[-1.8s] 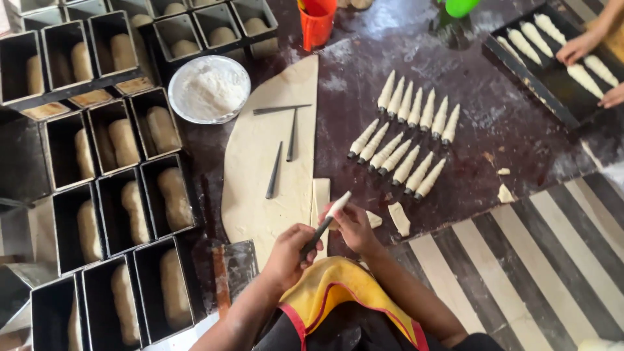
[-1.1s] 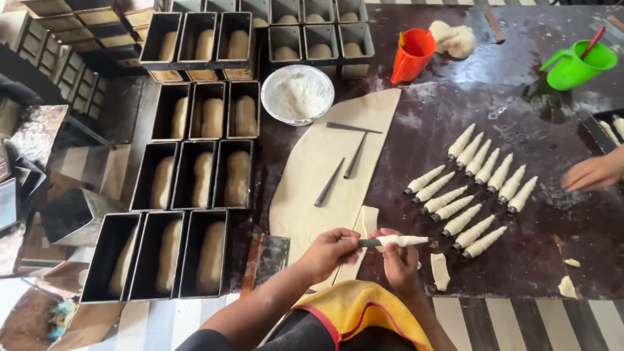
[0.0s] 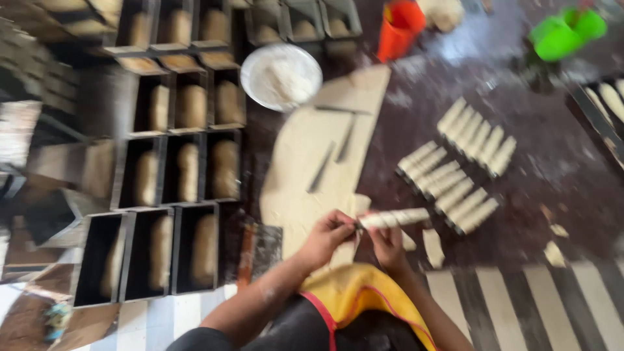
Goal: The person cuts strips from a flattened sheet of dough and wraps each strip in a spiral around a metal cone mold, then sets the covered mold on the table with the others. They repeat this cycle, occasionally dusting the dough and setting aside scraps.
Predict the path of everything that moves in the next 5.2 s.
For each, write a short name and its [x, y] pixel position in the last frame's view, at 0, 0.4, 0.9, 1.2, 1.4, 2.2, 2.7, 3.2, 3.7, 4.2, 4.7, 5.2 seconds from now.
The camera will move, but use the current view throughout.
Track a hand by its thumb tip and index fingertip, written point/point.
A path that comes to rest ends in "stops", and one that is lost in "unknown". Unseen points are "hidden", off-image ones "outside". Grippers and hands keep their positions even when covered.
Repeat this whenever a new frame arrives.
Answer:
dough-wrapped metal cone mold: [390, 219] [389, 225] [389, 226] [383, 223] [383, 221] [382, 217] [367, 217] [353, 200] [393, 202] [408, 143] [408, 150] [408, 150]
dark metal cone mold: [338, 109] [338, 109] [338, 109] [338, 109] [338, 109] [338, 109] [338, 109] [338, 109] [338, 109] [338, 109] [361, 108] [349, 164]
pale dough strip: [361, 207] [361, 207] [361, 207] [361, 207] [361, 207] [361, 207] [361, 207] [361, 207] [367, 217] [372, 226] [379, 223] [374, 215]
left hand: [349, 224]/[351, 226] [349, 228]/[351, 227] [348, 228]/[351, 225] [343, 222]/[351, 228] [345, 225]/[348, 223] [345, 226]/[346, 221] [360, 231]/[358, 209] [341, 210]/[342, 200] [387, 217]/[384, 198] [402, 150]/[397, 138] [339, 115]/[342, 106] [343, 177]/[339, 172]
right hand: [372, 228]/[370, 216] [369, 232]/[368, 220] [364, 234]/[363, 221] [360, 233]/[362, 218] [360, 231]/[362, 215] [358, 230]/[359, 214] [340, 242]/[339, 234] [349, 236]/[346, 227] [371, 226]/[368, 223] [365, 234]/[365, 223] [365, 239]/[369, 232] [382, 210]/[379, 202]

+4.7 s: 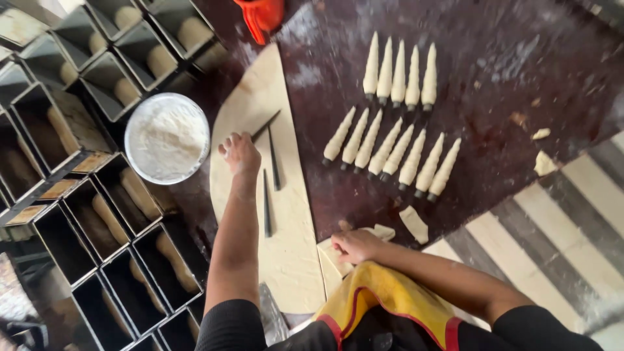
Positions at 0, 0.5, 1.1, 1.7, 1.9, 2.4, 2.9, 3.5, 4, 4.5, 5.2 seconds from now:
dark metal cone mold: [261, 130] [279, 202] [309, 247] [312, 245] [319, 263] [311, 271] [313, 288] [304, 296] [303, 295] [317, 272] [316, 284]
pale dough strip: [333, 255] [317, 268] [287, 349] [316, 314] [318, 316] [307, 348] [313, 343] [310, 332] [316, 330] [324, 333] [325, 333]
left hand: [247, 147]/[245, 134] [283, 214]/[278, 210] [315, 270]/[306, 259] [301, 265]/[303, 256] [304, 280]/[304, 268] [303, 286]/[299, 274] [306, 285]/[321, 282] [296, 290]/[316, 287] [294, 291]/[313, 289] [306, 288]/[315, 280] [306, 293]/[317, 283]
right hand: [339, 259]/[340, 248] [339, 222]/[333, 214] [319, 265]/[312, 236] [334, 243]/[327, 238] [337, 243]/[330, 236] [331, 249]/[327, 243] [336, 240]/[326, 235] [339, 245]/[330, 238] [336, 251]/[329, 244] [334, 253]/[326, 249] [339, 246]/[327, 237]

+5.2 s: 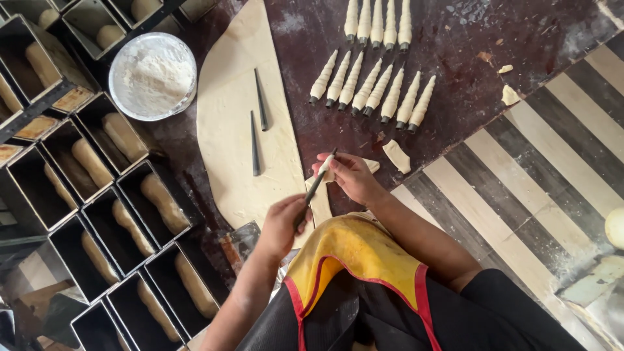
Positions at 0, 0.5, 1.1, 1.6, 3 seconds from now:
dark metal cone mold: [312, 192] [308, 196] [301, 176] [312, 190] [320, 186]
pale dough strip: [324, 173] [323, 173] [328, 181] [327, 186] [328, 176]
left hand: [302, 202]/[313, 196] [296, 197]/[310, 193] [296, 199]/[299, 190] [301, 203]/[302, 194] [304, 204]/[310, 197]

